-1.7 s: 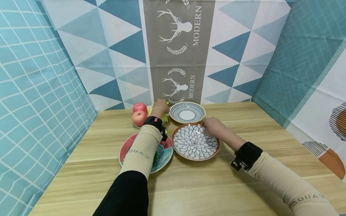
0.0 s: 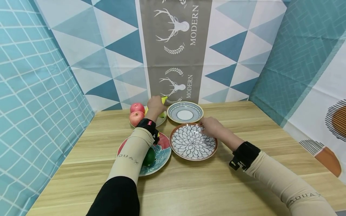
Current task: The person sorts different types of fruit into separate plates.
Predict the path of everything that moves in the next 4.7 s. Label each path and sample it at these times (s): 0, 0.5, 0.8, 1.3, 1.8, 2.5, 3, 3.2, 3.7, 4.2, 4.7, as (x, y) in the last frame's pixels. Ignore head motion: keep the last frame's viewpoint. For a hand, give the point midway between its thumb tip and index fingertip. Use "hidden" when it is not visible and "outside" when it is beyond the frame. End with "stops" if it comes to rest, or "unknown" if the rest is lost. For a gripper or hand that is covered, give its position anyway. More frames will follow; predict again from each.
yellow banana: (161, 104) (163, 102) (166, 103) (170, 104) (174, 107) (176, 107) (182, 111) (183, 114) (183, 125) (183, 133) (182, 136)
left hand: (160, 105) (162, 103) (164, 102) (168, 102) (172, 106) (176, 106) (181, 110) (183, 115) (184, 126) (184, 134) (181, 138)

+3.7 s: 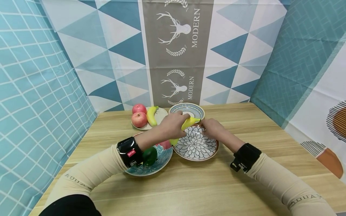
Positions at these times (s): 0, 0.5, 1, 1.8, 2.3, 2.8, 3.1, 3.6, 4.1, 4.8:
yellow banana: (185, 125) (184, 134) (184, 137) (187, 138) stops
left hand: (185, 127) (185, 135) (183, 139) (190, 135) (191, 122) (188, 111) (178, 107) (162, 107) (156, 108) (155, 111)

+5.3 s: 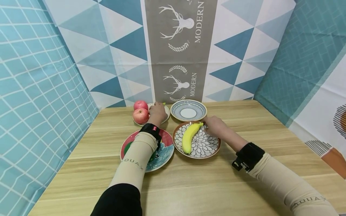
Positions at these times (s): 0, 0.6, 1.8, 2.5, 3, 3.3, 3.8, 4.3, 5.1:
yellow banana: (158, 110) (157, 108) (162, 111) (162, 109) (167, 106) (170, 104) (176, 102) (180, 107) (184, 114)
left hand: (159, 110) (158, 111) (160, 110) (158, 108) (163, 106) (166, 104) (174, 102) (177, 107) (180, 116)

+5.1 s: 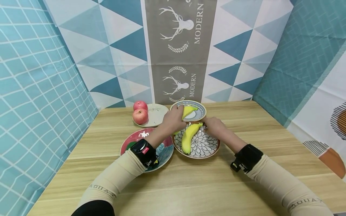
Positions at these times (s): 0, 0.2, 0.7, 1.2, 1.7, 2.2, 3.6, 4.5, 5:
yellow banana: (184, 114) (183, 115) (185, 115) (194, 115) (190, 116) (188, 117) (185, 128) stops
left hand: (180, 117) (178, 118) (182, 115) (192, 114) (189, 115) (187, 116) (185, 121) (187, 105) (182, 101)
right hand: (200, 127) (200, 127) (199, 128) (201, 129) (201, 129) (201, 128) (201, 129) (204, 120) (203, 106)

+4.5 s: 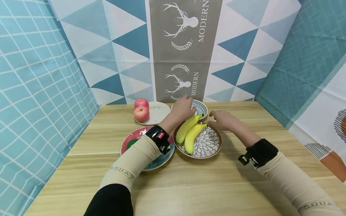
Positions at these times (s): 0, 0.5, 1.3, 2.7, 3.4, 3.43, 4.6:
left hand: (190, 104) (184, 100) (172, 94) (166, 100) (151, 102) (151, 101) (139, 108)
right hand: (207, 119) (206, 106) (202, 98) (201, 105) (201, 111) stops

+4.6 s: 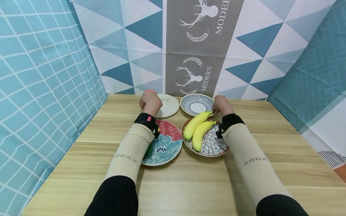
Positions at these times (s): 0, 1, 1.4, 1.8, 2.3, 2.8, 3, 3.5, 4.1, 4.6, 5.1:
red apple: (146, 105) (149, 103) (157, 100) (165, 97) (175, 94) (183, 92) (185, 92) (192, 95) (199, 97) (205, 103) (209, 106)
left hand: (149, 101) (154, 99) (157, 96) (164, 94) (174, 90) (182, 90) (184, 90) (191, 91) (198, 95) (206, 102) (211, 107)

